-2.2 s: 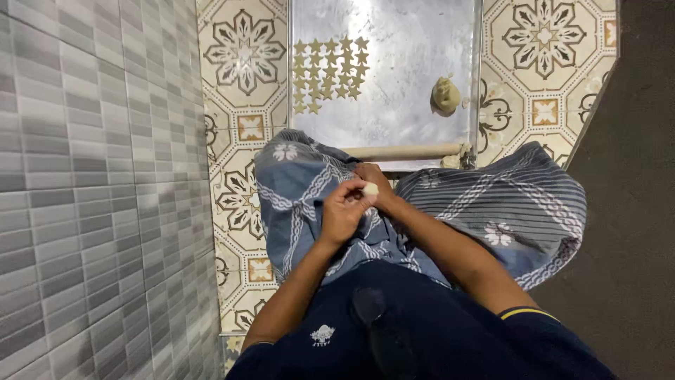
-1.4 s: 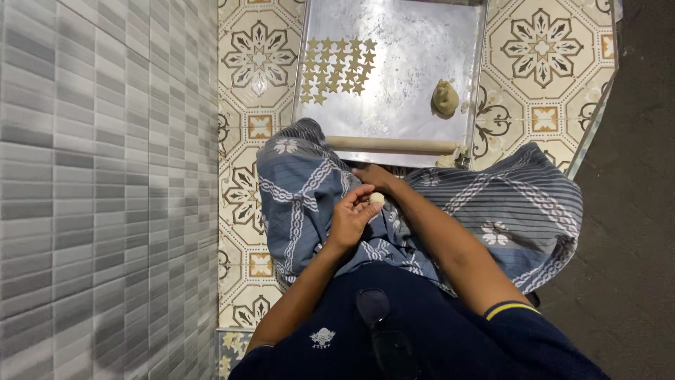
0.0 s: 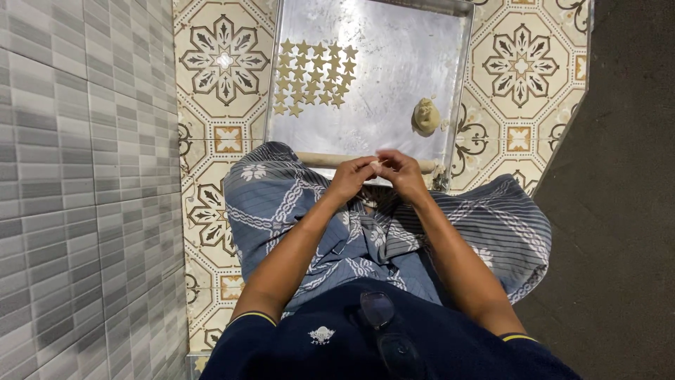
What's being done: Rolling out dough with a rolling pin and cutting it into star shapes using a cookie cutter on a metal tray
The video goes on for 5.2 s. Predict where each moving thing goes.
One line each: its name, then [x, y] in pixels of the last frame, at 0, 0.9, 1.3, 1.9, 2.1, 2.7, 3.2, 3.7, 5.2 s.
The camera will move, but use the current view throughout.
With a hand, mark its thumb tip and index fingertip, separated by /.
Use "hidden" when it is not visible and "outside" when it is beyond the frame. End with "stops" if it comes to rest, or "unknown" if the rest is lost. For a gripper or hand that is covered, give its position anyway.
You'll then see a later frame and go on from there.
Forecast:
small piece of pale dough: [376, 166] [378, 170] [372, 162] [373, 152] [374, 149] [383, 143] [383, 141] hidden hidden
left hand: [376, 167]/[379, 160] [376, 167]/[385, 162] [371, 148]/[379, 155] [375, 151]/[386, 146] [369, 141]/[376, 141] [385, 143]/[394, 139] [379, 133]/[384, 138] [384, 136]/[392, 132] [388, 136]/[396, 138]
right hand: [371, 170]/[376, 154] [373, 175]/[376, 161] [372, 161]/[371, 150] [370, 156]/[373, 151] [374, 149]/[373, 141] [379, 148]/[382, 136] [382, 143]/[383, 134] [378, 144]/[382, 140] [386, 143]/[389, 138]

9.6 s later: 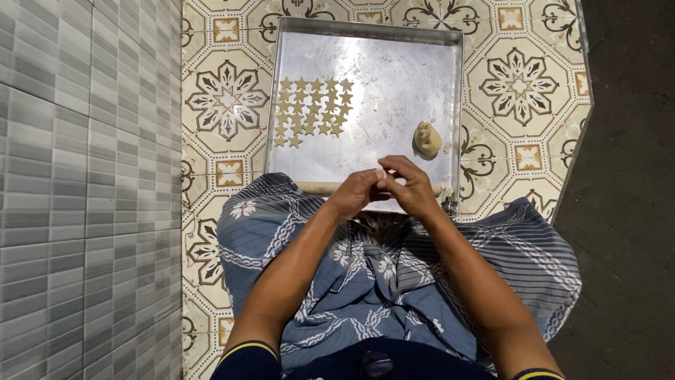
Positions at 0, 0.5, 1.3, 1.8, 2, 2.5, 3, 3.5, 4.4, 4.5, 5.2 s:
right hand: [376, 182]/[379, 163] [379, 179]/[381, 163] [382, 177]/[380, 164] [386, 171]/[387, 172] [380, 178]/[384, 164] [380, 185]/[378, 177] [382, 183]/[382, 176] [386, 173]/[384, 172] [379, 179]/[380, 162] [379, 181]/[381, 168] [374, 184]/[375, 169]

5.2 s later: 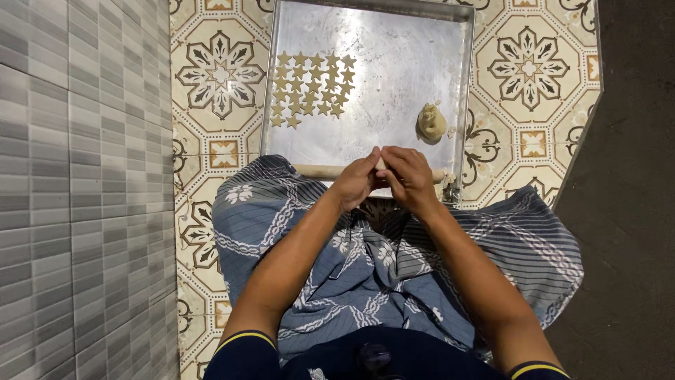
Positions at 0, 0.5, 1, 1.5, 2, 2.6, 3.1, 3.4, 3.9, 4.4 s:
left hand: [376, 148]/[392, 166] [384, 152]/[404, 162] [375, 148]/[372, 129] [393, 186]/[395, 138] [412, 182]/[383, 132] [390, 190]/[390, 130] [404, 175]/[409, 104] [416, 164]/[399, 95] [387, 152]/[383, 95] [371, 158]/[375, 92]
right hand: [378, 169]/[379, 153] [380, 166]/[381, 165] [414, 149]/[407, 121] [417, 164]/[410, 130] [447, 157]/[431, 115] [444, 146]/[434, 101] [451, 144]/[445, 77] [431, 160]/[419, 106] [432, 150]/[428, 105] [409, 188]/[402, 131]

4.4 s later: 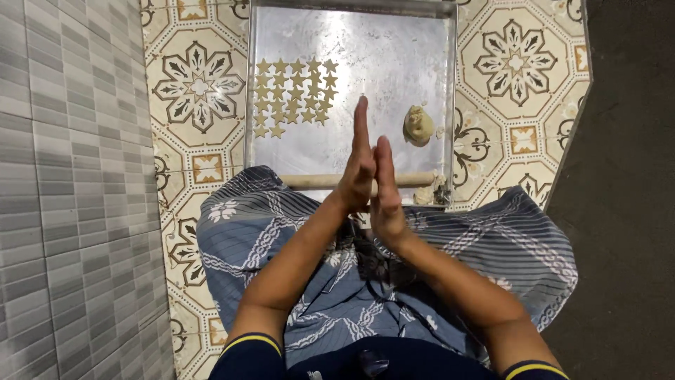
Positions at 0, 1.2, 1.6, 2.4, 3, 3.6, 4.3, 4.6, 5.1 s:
small piece of pale dough: hidden hidden [393, 186] [356, 202] [345, 169] [352, 170] [360, 171] stops
wooden rolling pin: [358, 180] [358, 180] [358, 180] [372, 163] [383, 167] [369, 176] [357, 179] [357, 179] [358, 170]
left hand: [358, 170]/[360, 101] [378, 180]/[379, 120] [380, 169]/[383, 156] [358, 216]/[359, 203] [353, 185]/[355, 175] [350, 191]/[347, 175] [349, 187]/[345, 174] [350, 186]/[344, 175] [351, 158]/[340, 151]
right hand: [399, 198]/[389, 139] [426, 158]/[414, 106] [428, 147]/[435, 117] [384, 169]/[383, 158] [396, 179]/[397, 161] [385, 184]/[383, 167] [372, 187]/[368, 171] [372, 170]/[373, 166] [375, 151]/[382, 146]

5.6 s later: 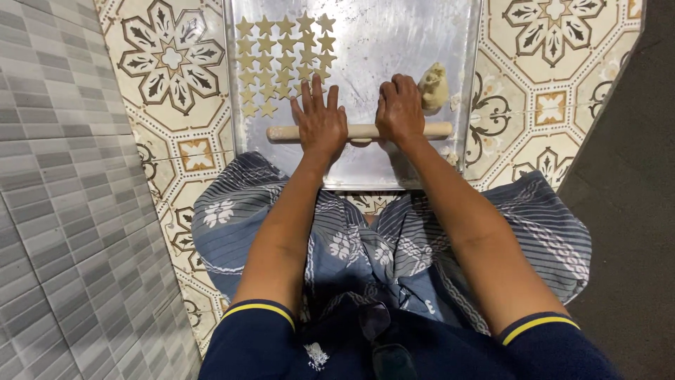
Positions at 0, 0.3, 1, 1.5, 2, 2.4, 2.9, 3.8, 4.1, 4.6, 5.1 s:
wooden rolling pin: [360, 132] [359, 130] [362, 149] [365, 147] [366, 131] [366, 129] [365, 135] [365, 145] [363, 143] [364, 126] [364, 113]
left hand: [342, 107]/[333, 87] [341, 111]/[335, 93] [344, 146]/[330, 127] [352, 138]/[337, 116] [372, 151]/[346, 92] [365, 143]/[349, 88] [364, 157]/[348, 100] [368, 168]/[344, 127] [369, 151]/[346, 114] [367, 150]/[351, 90] [362, 148]/[346, 96]
right hand: [380, 96]/[384, 94] [381, 98]/[384, 87] [384, 134]/[388, 114] [389, 127]/[394, 108] [393, 99]/[397, 82] [393, 89]/[397, 74] [391, 105]/[396, 88] [386, 131]/[395, 113] [389, 121]/[398, 103] [394, 88]/[399, 74] [392, 81]/[393, 69]

